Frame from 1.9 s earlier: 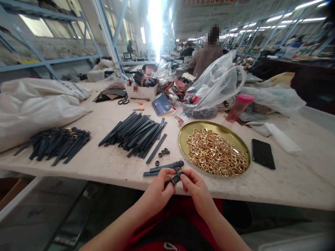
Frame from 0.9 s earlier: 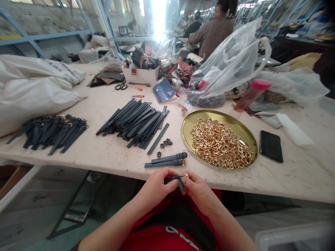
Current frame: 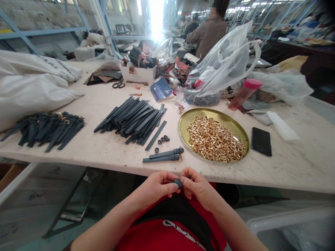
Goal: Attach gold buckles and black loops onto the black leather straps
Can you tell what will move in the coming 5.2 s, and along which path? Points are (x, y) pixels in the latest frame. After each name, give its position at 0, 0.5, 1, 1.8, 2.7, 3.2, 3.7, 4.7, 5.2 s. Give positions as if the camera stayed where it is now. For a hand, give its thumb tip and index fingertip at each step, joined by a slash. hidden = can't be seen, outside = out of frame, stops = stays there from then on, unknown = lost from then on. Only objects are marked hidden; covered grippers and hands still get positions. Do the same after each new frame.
black leather strap with gold buckle: (177, 183) (179, 181) (180, 184) (178, 187) (172, 156) (100, 129) hidden hidden hidden
small bunch of buckled black straps: (164, 156) (164, 156) (164, 156) (164, 156) (170, 154) (99, 127) (67, 135) stops
black leather strap: (156, 135) (156, 135) (156, 135) (156, 135) (156, 135) (156, 135) (156, 135) (154, 161) (137, 182)
left hand: (180, 187)/(182, 185) (179, 186)/(179, 184) (179, 188)/(180, 185) (178, 191)/(180, 188) (166, 156)/(168, 154) (92, 134)/(98, 128) (104, 127)/(104, 121) (164, 163)/(160, 161) (144, 162)/(149, 160)
right hand: (181, 177)/(183, 180) (179, 183)/(180, 182) (180, 184)/(181, 184) (184, 182)/(179, 181) (182, 152)/(181, 150) unknown

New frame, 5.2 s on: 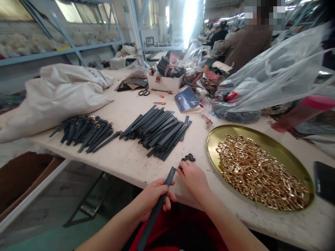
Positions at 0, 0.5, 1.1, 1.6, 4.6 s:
black leather strap: (159, 206) (167, 193) (189, 185) (198, 177) (192, 169)
small black loop: (180, 168) (189, 174) (203, 174) (204, 174) hidden
left hand: (170, 187)/(174, 184) (172, 187)/(178, 189) (193, 190)/(197, 194) (202, 184)/(204, 192) (213, 176)/(204, 178)
right hand: (180, 169)/(180, 171) (188, 169)/(185, 170) (207, 178)/(204, 169) (215, 173)/(210, 166) (209, 179)/(204, 170)

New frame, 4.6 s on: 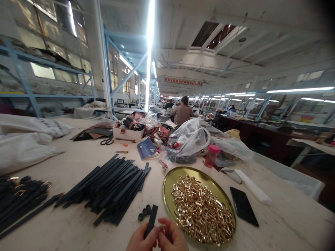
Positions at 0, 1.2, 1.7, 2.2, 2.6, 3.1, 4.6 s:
black leather strap: (150, 224) outside outside (133, 245) (140, 230) (149, 242) outside
small black loop: hidden hidden (150, 211) (149, 208) (155, 210) (158, 231) outside
gold buckle: (162, 229) outside outside hidden hidden hidden outside
left hand: (161, 223)/(159, 231) outside outside (138, 238)/(137, 245) (144, 226)/(145, 233) (152, 238)/(152, 250) outside
right hand: (160, 228)/(159, 220) (162, 248)/outside outside (153, 211)/(151, 210) (157, 214)/(156, 215) (161, 225)/(162, 230) (163, 250)/outside

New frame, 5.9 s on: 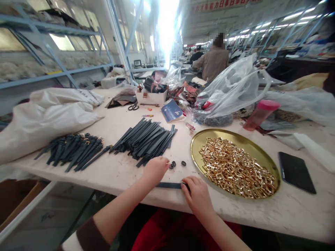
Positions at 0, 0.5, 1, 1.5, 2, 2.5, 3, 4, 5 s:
black leather strap: hidden (171, 134) (191, 188) (164, 203) (163, 199) (178, 194) (183, 206) (185, 197) (172, 190)
small black loop: (184, 164) (184, 164) (184, 164) (183, 163) (182, 167) (187, 183) (197, 206) (187, 195) hidden
left hand: (171, 163)/(169, 164) (174, 143)/(171, 142) (174, 208)/(177, 198) (170, 188)/(174, 189) (167, 189)/(172, 186) (176, 197)/(180, 206) (169, 210)/(168, 216) (187, 198)/(186, 208) (174, 189)/(172, 198)
right hand: (184, 183)/(182, 181) (187, 185)/(183, 183) (200, 175)/(197, 177) (185, 161)/(185, 162) (180, 168)/(184, 170) (188, 182)/(187, 180) (195, 209)/(195, 206) (190, 188)/(189, 193) (210, 162)/(210, 165)

